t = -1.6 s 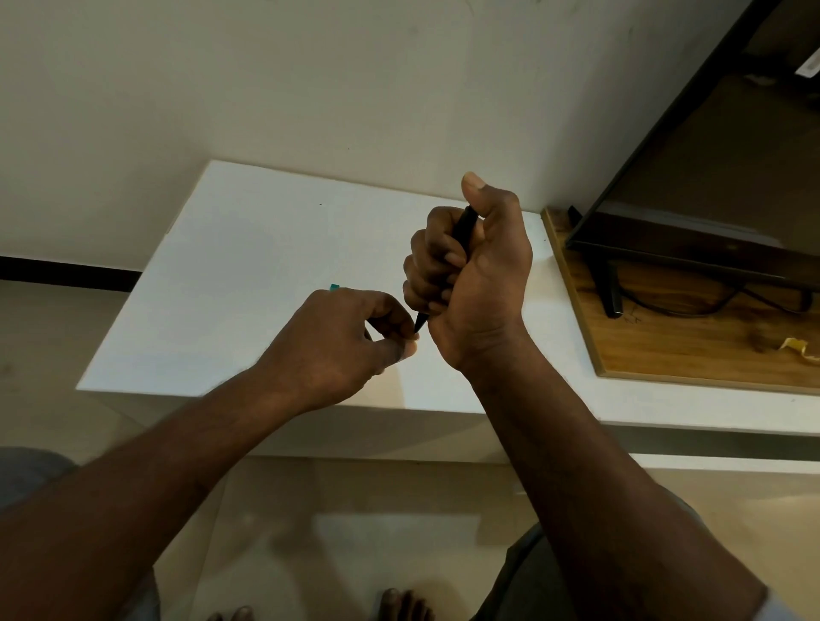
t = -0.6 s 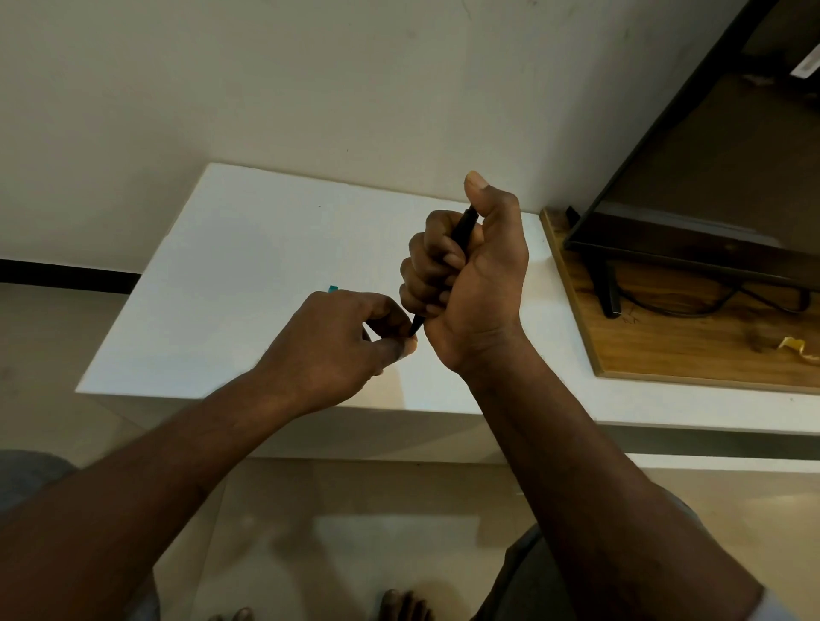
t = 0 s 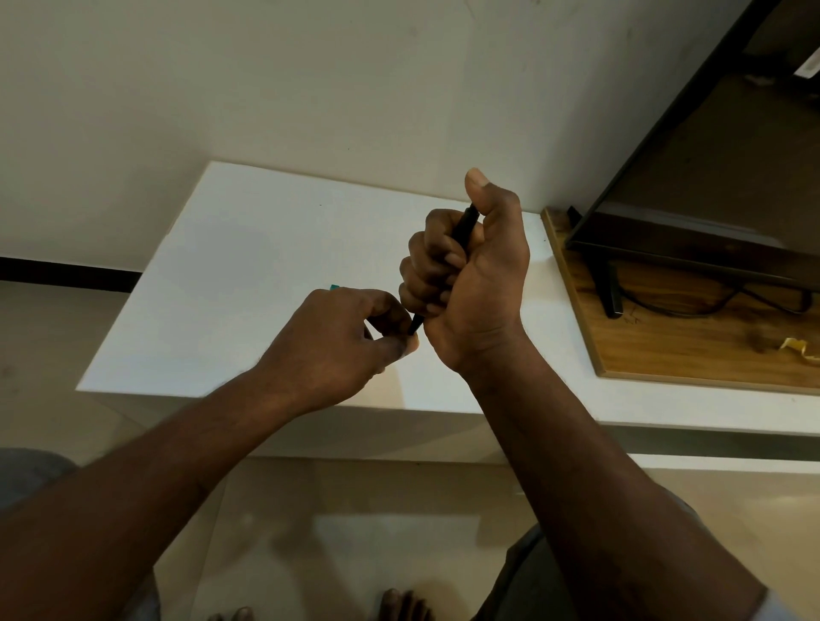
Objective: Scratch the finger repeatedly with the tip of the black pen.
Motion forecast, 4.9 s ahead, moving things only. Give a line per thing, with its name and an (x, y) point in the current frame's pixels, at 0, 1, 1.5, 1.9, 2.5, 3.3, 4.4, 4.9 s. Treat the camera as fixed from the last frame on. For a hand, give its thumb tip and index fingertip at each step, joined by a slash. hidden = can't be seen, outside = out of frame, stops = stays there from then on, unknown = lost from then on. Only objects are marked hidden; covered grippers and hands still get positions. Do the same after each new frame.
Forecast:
black pen: (445, 265) (445, 265) (446, 266) (446, 266) (448, 266) (450, 267) (456, 265) (466, 266)
left hand: (416, 333)/(412, 333) (415, 336)/(411, 334) (415, 335)/(413, 333) (414, 334)/(411, 334) (415, 335)/(411, 334) (412, 336)/(410, 335) (413, 340)/(411, 343) (400, 352)/(398, 352)
right hand: (459, 190)/(464, 260) (461, 189)/(461, 259) (462, 192)/(466, 262) (465, 190)/(463, 262) (467, 190)/(469, 261) (471, 189)/(468, 259) (487, 183)/(473, 260) (510, 183)/(486, 260)

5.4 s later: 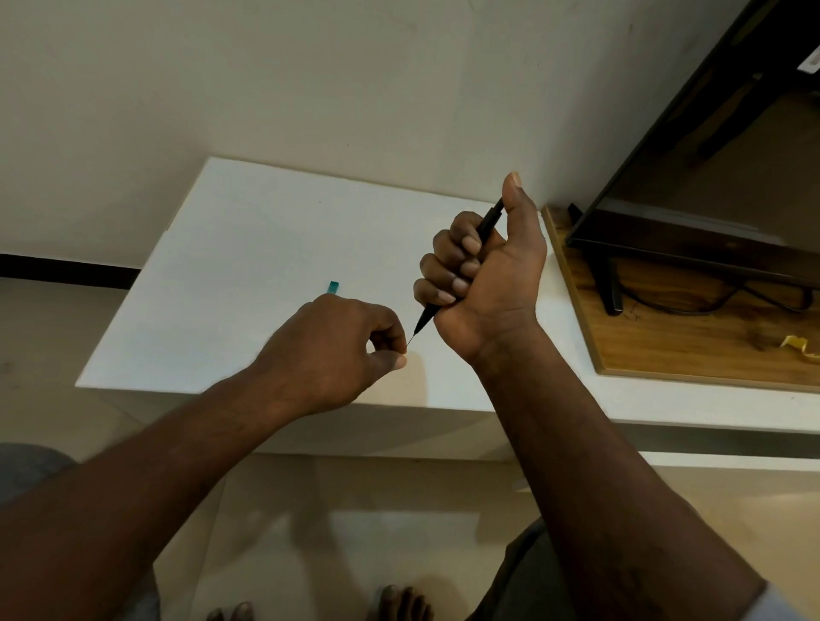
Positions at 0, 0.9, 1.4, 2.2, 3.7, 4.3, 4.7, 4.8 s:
black pen: (459, 266) (454, 280) (452, 279) (450, 280) (442, 285) (431, 279) (397, 262) (398, 262)
left hand: (403, 350)/(398, 348) (419, 368)/(408, 341) (419, 369)/(410, 342) (421, 366)/(408, 338) (424, 353)/(398, 336) (419, 342)/(388, 327) (401, 324)/(375, 315) (398, 324)/(372, 315)
right hand: (504, 182)/(472, 255) (491, 203)/(460, 259) (476, 205)/(469, 257) (474, 208)/(466, 259) (466, 212)/(454, 264) (450, 221)/(412, 248) (402, 252)/(379, 248) (401, 252)/(383, 249)

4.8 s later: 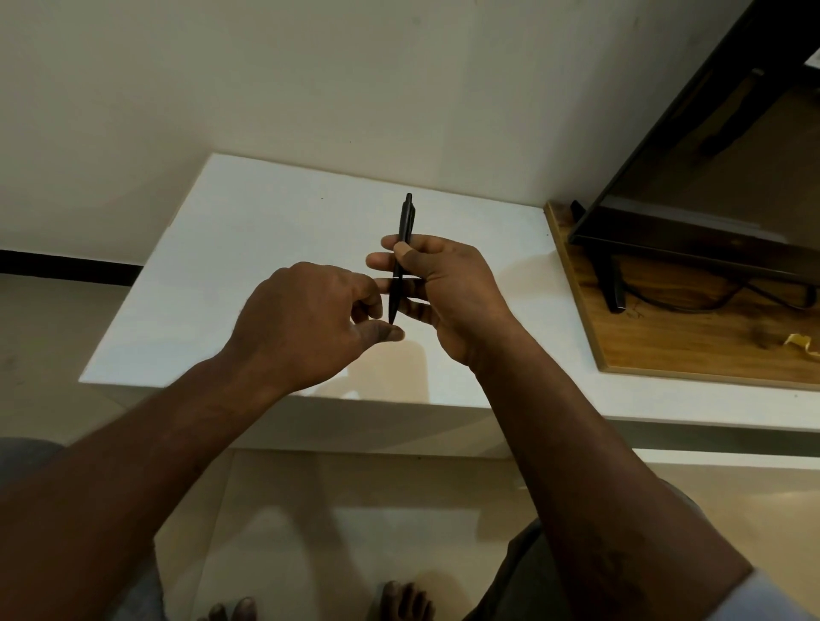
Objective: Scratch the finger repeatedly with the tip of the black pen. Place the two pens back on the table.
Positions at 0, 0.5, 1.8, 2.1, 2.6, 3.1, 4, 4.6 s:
black pen: (401, 259) (380, 299) (376, 308) stops
left hand: (401, 321)/(375, 312) (346, 329)/(332, 299) (334, 313)/(330, 277) (338, 312)/(334, 278) (346, 313)/(335, 283) (346, 318)/(328, 291) (343, 327)/(325, 290) (342, 334)/(323, 290)
right hand: (404, 248)/(386, 246) (371, 293)/(383, 301) (370, 297)/(390, 311) (367, 295)/(388, 308) (370, 289)/(387, 302) (364, 283)/(387, 300) (360, 288)/(390, 284) (359, 300)/(391, 290)

